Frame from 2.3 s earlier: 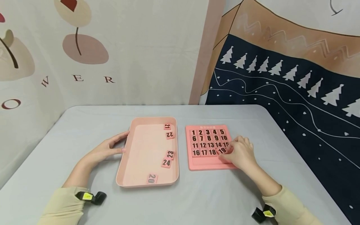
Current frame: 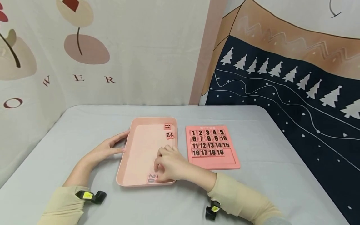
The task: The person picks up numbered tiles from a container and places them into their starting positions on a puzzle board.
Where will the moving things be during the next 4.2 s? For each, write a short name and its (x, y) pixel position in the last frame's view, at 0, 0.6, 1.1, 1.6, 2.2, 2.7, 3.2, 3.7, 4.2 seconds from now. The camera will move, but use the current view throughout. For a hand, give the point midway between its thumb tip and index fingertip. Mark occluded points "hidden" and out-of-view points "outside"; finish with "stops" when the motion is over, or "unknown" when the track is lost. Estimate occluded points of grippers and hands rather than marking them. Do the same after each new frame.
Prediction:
pink number 20 tile: (152, 178) (150, 178) (149, 178) (158, 170) (199, 156) (226, 150) stops
right hand: (151, 178) (150, 178) (148, 179) (156, 171) (197, 157) (224, 152) (226, 152) (224, 150) (186, 131)

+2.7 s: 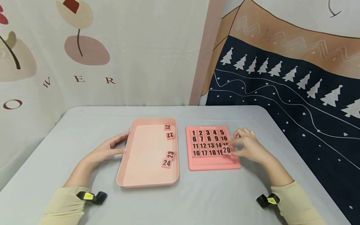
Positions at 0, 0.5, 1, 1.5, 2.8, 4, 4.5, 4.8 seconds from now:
pink number 21 tile: (168, 127) (168, 127) (168, 127) (168, 127) (167, 127) (166, 127) (170, 125) (178, 129)
right hand: (224, 152) (227, 153) (224, 150) (186, 131) (161, 129) (160, 129) (165, 128) (176, 131)

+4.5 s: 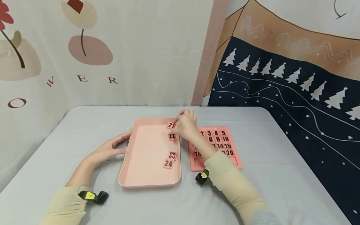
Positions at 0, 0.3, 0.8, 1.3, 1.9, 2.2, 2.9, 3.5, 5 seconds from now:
pink number 21 tile: (172, 126) (180, 129) (198, 152) (200, 161) stops
pink number 22 tile: (172, 136) (172, 136) (172, 136) (172, 136) (172, 136) (172, 136) (172, 136) (172, 136) (186, 133)
right hand: (167, 128) (178, 131) (195, 154) (198, 163) (197, 164) (191, 156) (171, 134) (165, 135) (179, 135)

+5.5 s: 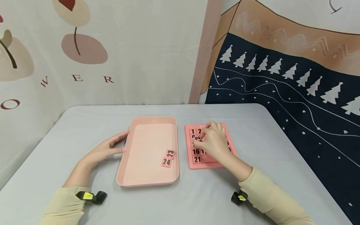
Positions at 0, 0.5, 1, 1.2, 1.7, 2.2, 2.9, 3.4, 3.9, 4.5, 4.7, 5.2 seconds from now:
pink number 22 tile: (197, 139) (208, 148) (208, 153) (209, 153) (208, 155) (207, 157) stops
right hand: (193, 142) (204, 151) (205, 158) (205, 159) (203, 161) (203, 161) (203, 160) (202, 158) (202, 161) stops

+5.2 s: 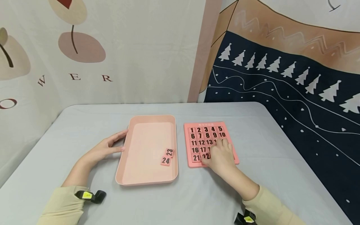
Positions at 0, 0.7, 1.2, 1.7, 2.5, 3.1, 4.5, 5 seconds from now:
pink number 23 tile: (170, 153) (170, 153) (170, 153) (170, 153) (170, 152) (169, 149) (214, 155) (213, 157)
right hand: (202, 162) (201, 161) (190, 152) (163, 155) (164, 155) (163, 151) (209, 157) (208, 160)

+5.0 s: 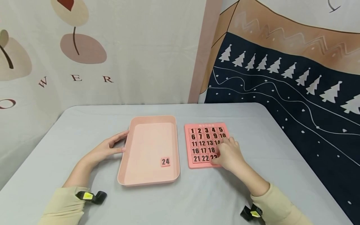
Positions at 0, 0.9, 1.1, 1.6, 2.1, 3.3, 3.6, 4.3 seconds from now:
pink number 24 tile: (165, 162) (165, 162) (165, 162) (165, 161) (164, 161) (208, 154) (218, 156) (222, 157)
right hand: (208, 161) (173, 157) (164, 160) (160, 164) (160, 164) (204, 156) (214, 158) (218, 158)

